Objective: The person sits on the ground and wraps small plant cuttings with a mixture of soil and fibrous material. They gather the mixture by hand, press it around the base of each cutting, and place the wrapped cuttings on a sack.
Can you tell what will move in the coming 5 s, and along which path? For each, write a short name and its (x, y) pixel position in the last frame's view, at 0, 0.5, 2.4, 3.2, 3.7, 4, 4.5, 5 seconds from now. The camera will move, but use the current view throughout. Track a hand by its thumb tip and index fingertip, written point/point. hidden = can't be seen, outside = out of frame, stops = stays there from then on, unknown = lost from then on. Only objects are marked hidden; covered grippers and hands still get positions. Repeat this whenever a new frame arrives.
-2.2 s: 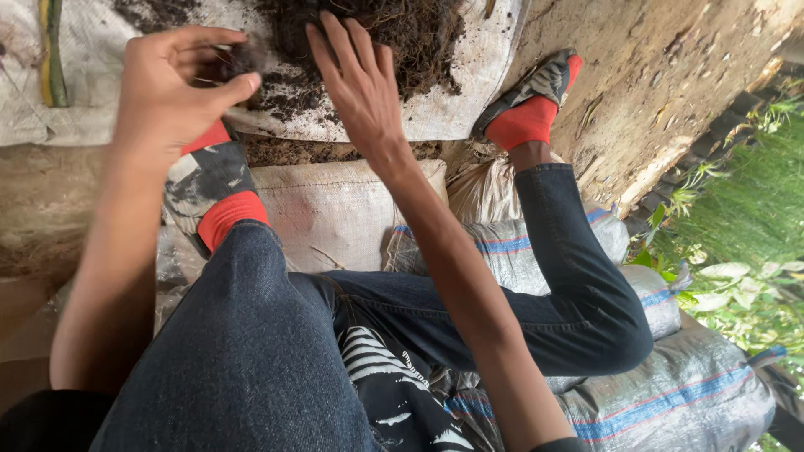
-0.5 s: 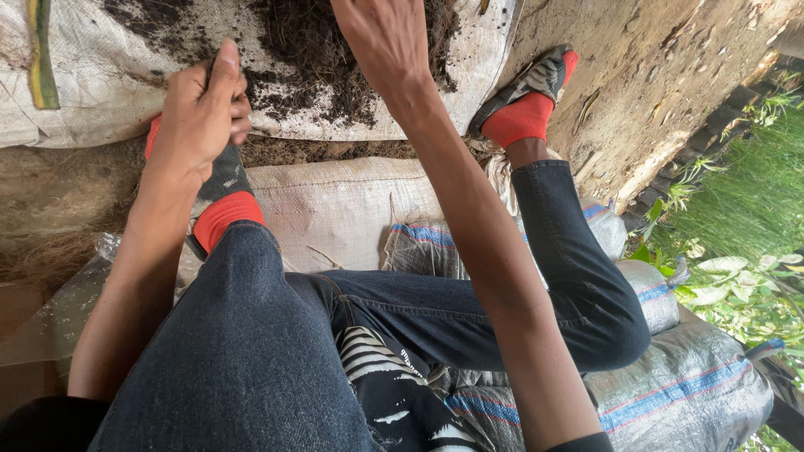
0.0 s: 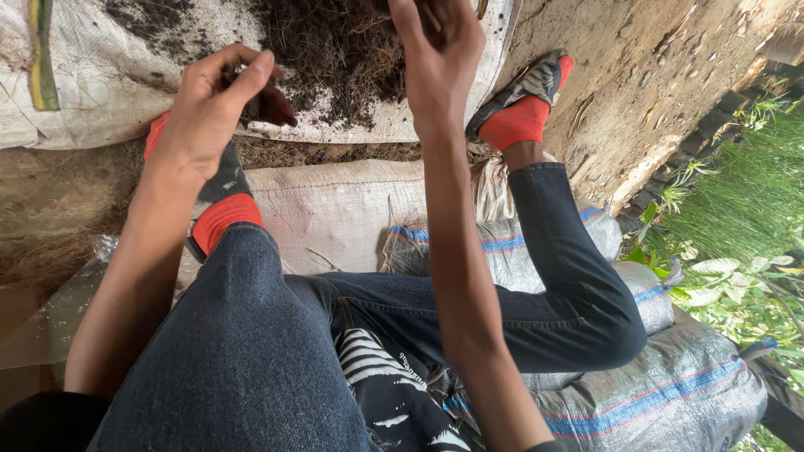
dark soil and fiber ball: (246, 95) (322, 67) (177, 77) (183, 31) (280, 61) (327, 71) (302, 89) (324, 122)
left hand: (260, 58)/(278, 85) outside/(378, 9) (185, 31)/(223, 78) (189, 16)/outside (304, 61)/(311, 40) (342, 55)/(309, 28) (261, 113)/(276, 52) (234, 124)/(221, 109)
right hand: (396, 3)/outside (344, 93)/(355, 60) unknown

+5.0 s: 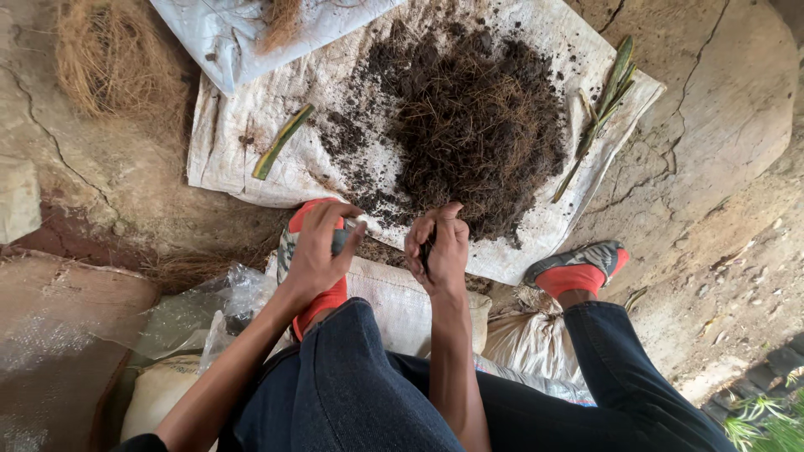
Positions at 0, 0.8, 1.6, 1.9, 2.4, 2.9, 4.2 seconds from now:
dark soil and fiber ball: (428, 246) (404, 218) (417, 206) (482, 236) (488, 264) (502, 273) (494, 270)
left hand: (364, 228)/(357, 214) (358, 220)/(352, 213) (354, 217)/(345, 209) (399, 216)/(385, 197) (514, 292)/(499, 220) (493, 281)/(495, 245) (499, 299)/(509, 261)
right hand: (460, 205)/(421, 238) (418, 208)/(402, 197) (439, 201)/(424, 182) (510, 237)/(482, 205) (526, 266)/(498, 240) (539, 291)/(529, 258) (510, 265)/(489, 253)

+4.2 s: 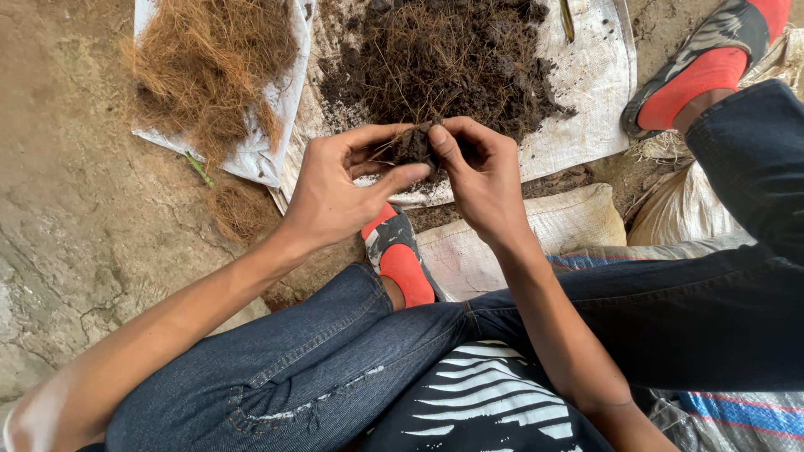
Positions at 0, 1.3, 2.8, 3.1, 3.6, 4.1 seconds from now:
dark soil and fiber ball: (413, 148) (420, 117) (444, 117) (453, 134) (450, 129) (419, 164)
left hand: (414, 167)/(413, 131) (401, 137)/(397, 118) (373, 105)/(386, 100) (385, 112)/(396, 112) (364, 102)/(396, 102) (427, 162)/(428, 190)
right hand: (432, 133)/(424, 138) (429, 139)/(431, 136) (462, 113)/(436, 101) (461, 118)/(434, 115) (457, 117)/(430, 118) (431, 158)/(435, 114)

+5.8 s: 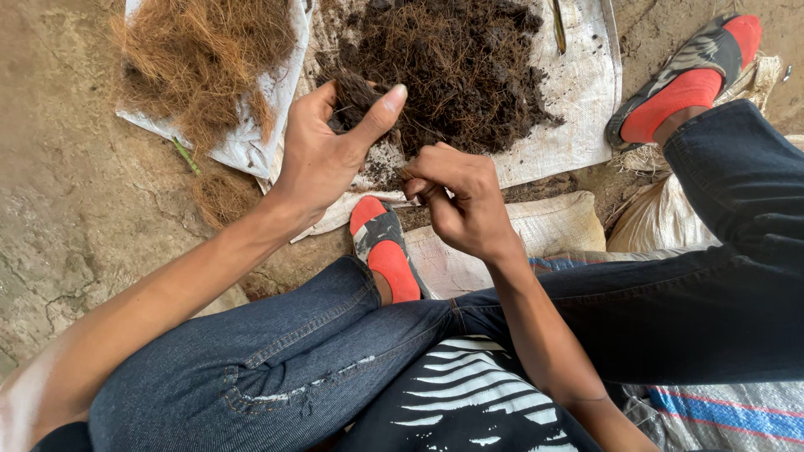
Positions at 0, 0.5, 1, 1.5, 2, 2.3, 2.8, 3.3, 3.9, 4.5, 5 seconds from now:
dark soil and fiber ball: (361, 103) (321, 93) (373, 111) (379, 118) (361, 101) (340, 96) (366, 112) (347, 202) (358, 199) (330, 212) (293, 221)
green leaf cutting with yellow edge: (312, 175) (312, 175) (312, 175) (312, 175) (312, 175) (312, 175) (312, 175) (312, 175) (312, 175) (312, 175) (317, 156)
left hand: (399, 102)/(390, 118) (347, 83)/(342, 105) (388, 105)/(388, 119) (412, 120)/(397, 131) (388, 93)/(381, 110) (366, 90)/(364, 115) (398, 118)/(386, 124) (353, 196)/(361, 192) (354, 186)/(372, 195) (315, 206)/(332, 200) (263, 225)/(291, 204)
right hand: (434, 188)/(408, 180) (438, 175)/(436, 187) (416, 152)/(427, 147) (404, 157)/(414, 159) (394, 165)/(410, 176) (394, 170)/(410, 178) (444, 129)/(446, 136) (476, 142)/(468, 149) (132, 27)/(152, 19) (317, 171)/(341, 168) (322, 175)/(334, 176)

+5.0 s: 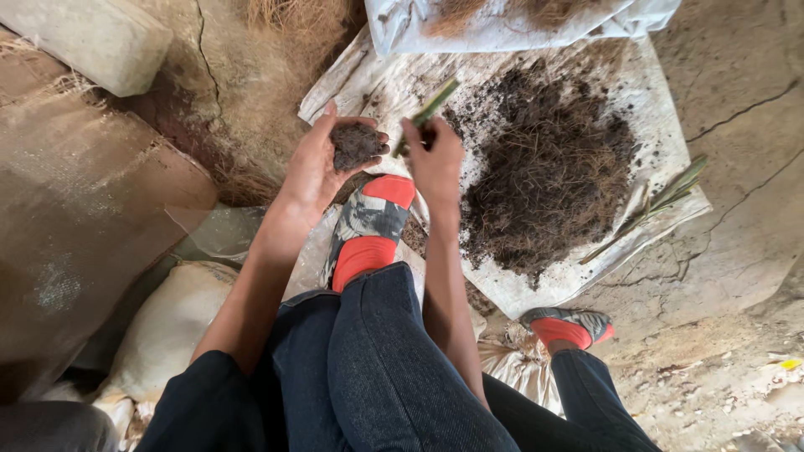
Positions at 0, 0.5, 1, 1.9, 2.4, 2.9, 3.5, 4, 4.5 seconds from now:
dark soil and fiber ball: (356, 144) (448, 219) (477, 199) (403, 194) (401, 200) (373, 198) (368, 204) (396, 202) (390, 205)
green leaf cutting with yellow edge: (426, 113) (480, 181) (531, 161) (405, 145) (390, 151) (358, 145) (362, 148) (414, 135) (374, 147)
left hand: (326, 105)/(371, 127) (462, 159)/(480, 202) (512, 150)/(487, 119) (371, 98)/(430, 158) (351, 103)/(430, 161) (307, 110)/(380, 159) (337, 123)/(386, 168) (389, 207)/(393, 169) (395, 205)/(398, 174)
right hand: (407, 126)/(408, 136) (472, 222)/(495, 206) (504, 202)/(516, 187) (413, 198)/(413, 169) (412, 194)/(408, 170) (378, 208)/(376, 168) (373, 201)/(373, 172) (409, 197)/(402, 176) (408, 198)/(396, 170)

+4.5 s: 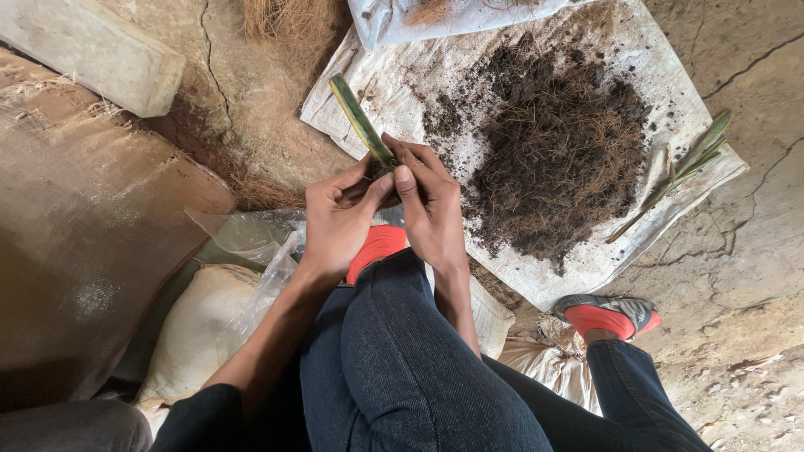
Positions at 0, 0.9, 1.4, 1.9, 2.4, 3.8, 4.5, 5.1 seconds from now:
dark soil and fiber ball: (384, 178) (408, 172) (404, 175) (398, 177) (422, 165) (373, 155) (379, 164) (369, 165)
green leaf cutting with yellow edge: (361, 121) (414, 97) (399, 103) (379, 115) (426, 92) (368, 105) (376, 123) (360, 123)
left hand: (389, 177)/(391, 149) (400, 180)/(380, 150) (398, 185)/(377, 154) (386, 185)/(374, 163) (350, 150)/(376, 131) (408, 134)/(395, 163) (416, 147)/(417, 167) (397, 140)/(383, 188)
right hand: (399, 166)/(387, 144) (435, 157)/(411, 138) (424, 161)/(403, 146) (403, 168)/(393, 151) (439, 154)/(429, 132) (582, 165)/(542, 166) (586, 170)/(549, 195) (551, 180)/(548, 217)

